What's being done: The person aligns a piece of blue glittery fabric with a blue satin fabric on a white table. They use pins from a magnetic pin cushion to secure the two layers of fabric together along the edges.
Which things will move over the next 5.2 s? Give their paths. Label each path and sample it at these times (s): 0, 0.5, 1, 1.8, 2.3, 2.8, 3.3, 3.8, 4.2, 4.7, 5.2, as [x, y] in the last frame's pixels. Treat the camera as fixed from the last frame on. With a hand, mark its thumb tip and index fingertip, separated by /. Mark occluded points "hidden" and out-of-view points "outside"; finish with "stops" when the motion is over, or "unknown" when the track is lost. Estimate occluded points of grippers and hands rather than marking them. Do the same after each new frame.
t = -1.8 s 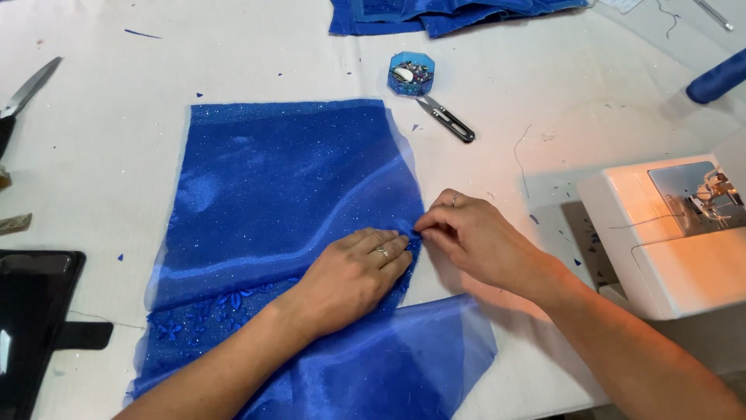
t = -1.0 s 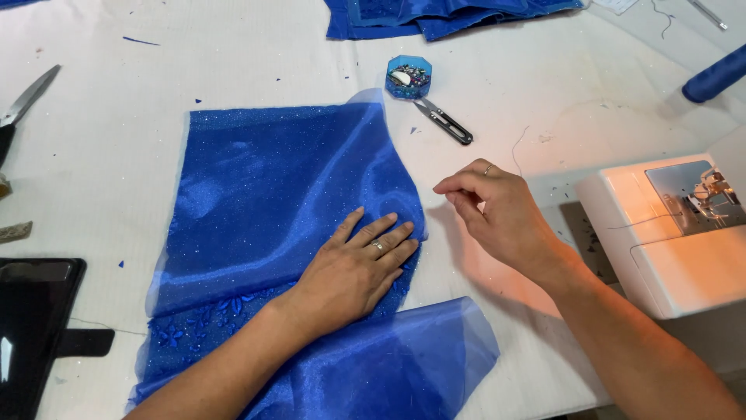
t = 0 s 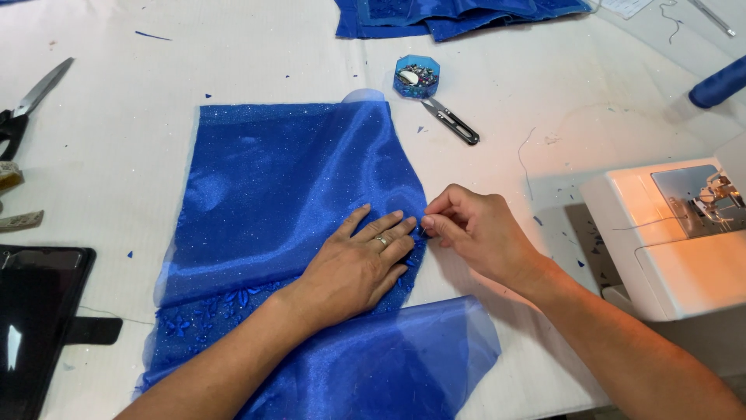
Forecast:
left hand: [402, 268]/[415, 237] [402, 267]/[413, 240] [402, 266]/[415, 238] [402, 267]/[420, 236] [402, 265]/[420, 237] [402, 265]/[420, 237] [402, 265]/[420, 238] [402, 266]/[418, 238] [404, 267]/[410, 242] [410, 262]/[402, 247] [412, 260]/[403, 246]
right hand: [426, 221]/[426, 217] [425, 224]/[425, 222] [432, 229]/[430, 228] [431, 230]/[431, 229] [431, 234]/[433, 234] [432, 236]/[437, 237] [431, 233]/[438, 234] [430, 232]/[434, 234] [433, 233]/[434, 235] [433, 234]/[431, 236] [428, 233]/[423, 234]

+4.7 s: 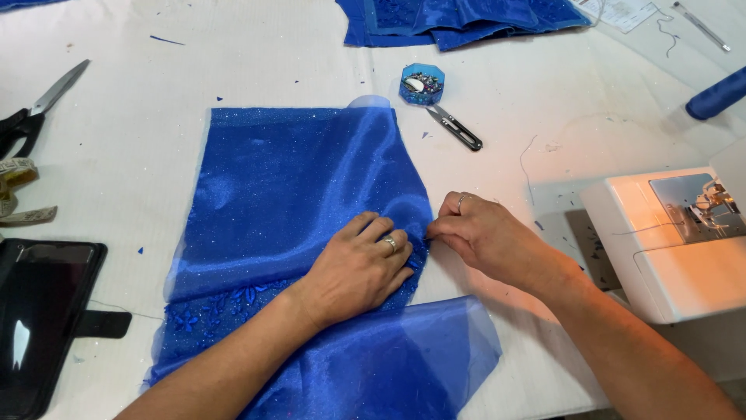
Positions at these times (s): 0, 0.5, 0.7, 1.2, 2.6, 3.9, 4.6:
blue glittery fabric panel with sheer overlay: [301, 265] [302, 265] [302, 264] [301, 265] [297, 273] [299, 290] [289, 295]
left hand: [415, 264]/[407, 249] [417, 262]/[408, 249] [417, 262]/[410, 249] [414, 264]/[411, 248] [410, 269]/[410, 253] [366, 348]/[352, 318] [375, 335]/[352, 274]
right hand: [438, 237]/[436, 239] [433, 236]/[428, 237] [433, 238]/[429, 238] [427, 241]/[425, 235] [434, 176]/[428, 169] [384, 253]/[382, 248] [369, 279]/[384, 274]

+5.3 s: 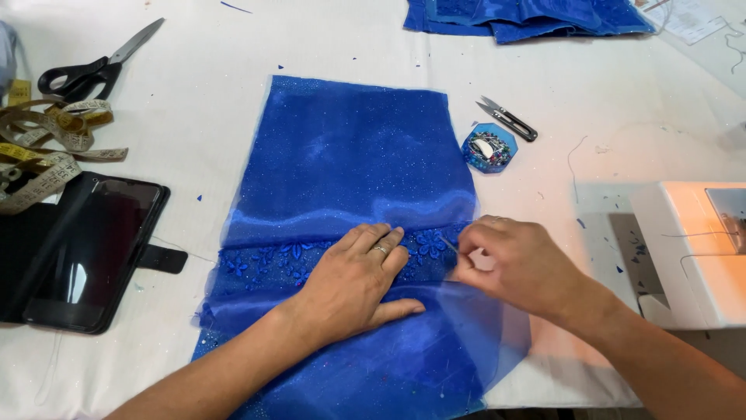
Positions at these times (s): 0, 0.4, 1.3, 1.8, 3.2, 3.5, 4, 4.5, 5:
sewing pin: [449, 244] [456, 229] [437, 228] [428, 228] [424, 225] [423, 226] [421, 229] stops
left hand: [425, 311]/[400, 257] [439, 310]/[409, 255] [459, 296]/[428, 230] [453, 301]/[413, 228] [447, 294]/[408, 232] [444, 293]/[405, 236] [441, 293]/[405, 235] [436, 289]/[399, 235] [436, 288]/[399, 235]
right hand: [458, 252]/[468, 255] [472, 221]/[455, 226] [465, 200]/[462, 187] [447, 219]/[435, 225] [438, 225]/[428, 224] [433, 219]/[428, 224] [433, 226]/[427, 231] stops

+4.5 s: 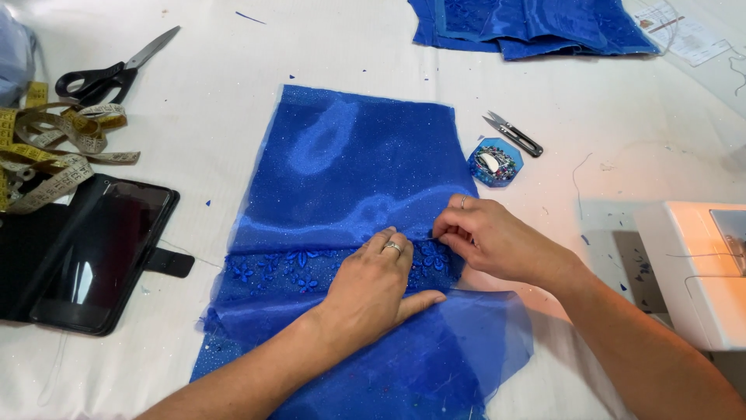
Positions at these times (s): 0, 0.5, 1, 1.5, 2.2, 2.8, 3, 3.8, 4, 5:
sewing pin: hidden hidden hidden hidden [407, 257] [407, 257] [410, 260] [416, 265] [433, 266] [427, 250]
left hand: [442, 298]/[406, 244] [443, 297]/[407, 243] [443, 297]/[409, 241] [442, 294]/[407, 243] [395, 415]/[394, 366] [399, 331]/[374, 331] [396, 297]/[388, 270] [396, 293]/[397, 261] [401, 294]/[400, 261] [404, 301]/[388, 256]
right hand: [441, 238]/[436, 242] [440, 236]/[433, 240] [434, 236]/[429, 238] [427, 242]/[428, 234] [436, 327]/[436, 310] [418, 269]/[424, 270] [412, 273]/[423, 266] [423, 278]/[439, 277] [440, 278]/[456, 279] [443, 249]/[434, 246]

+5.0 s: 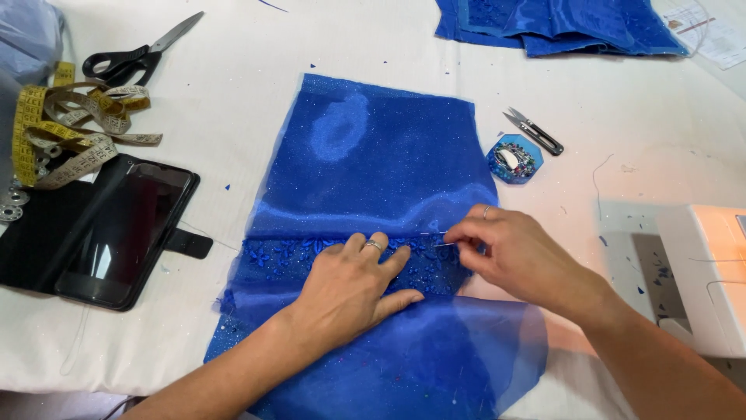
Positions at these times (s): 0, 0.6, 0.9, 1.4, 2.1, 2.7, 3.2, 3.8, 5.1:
sewing pin: [444, 244] [411, 229] [412, 230] [411, 233] [411, 235] [403, 234] [404, 235] [397, 235] [398, 238]
left hand: [419, 294]/[404, 248] [426, 309]/[410, 254] [425, 306]/[402, 249] [422, 303]/[396, 246] [422, 302]/[396, 248] [420, 304]/[395, 248] [412, 305]/[385, 253] [411, 306]/[380, 261] [403, 309]/[370, 261]
right hand: [460, 244]/[451, 240] [427, 223]/[416, 232] [420, 223]/[415, 228] [423, 229]/[411, 233] [424, 235]/[411, 235] [415, 236]/[405, 235] [415, 232]/[407, 234] [408, 233]/[401, 233] [408, 233]/[409, 225]

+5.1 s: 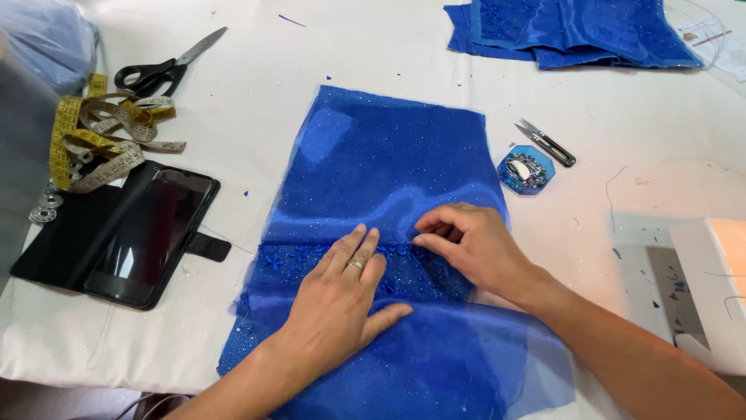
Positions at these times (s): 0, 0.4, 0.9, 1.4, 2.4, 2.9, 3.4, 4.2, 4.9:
blue glittery fabric panel with sheer overlay: [371, 259] [371, 263] [375, 267] [376, 284] [411, 294] [413, 285] [407, 280] stops
left hand: [413, 313]/[381, 265] outside/[383, 373] outside/[279, 408] outside outside outside outside [476, 373]/[431, 284] [473, 370]/[431, 285]
right hand: [418, 239]/[419, 231] [482, 222]/[504, 229] [488, 264]/[511, 261] outside outside/[551, 402] outside unknown

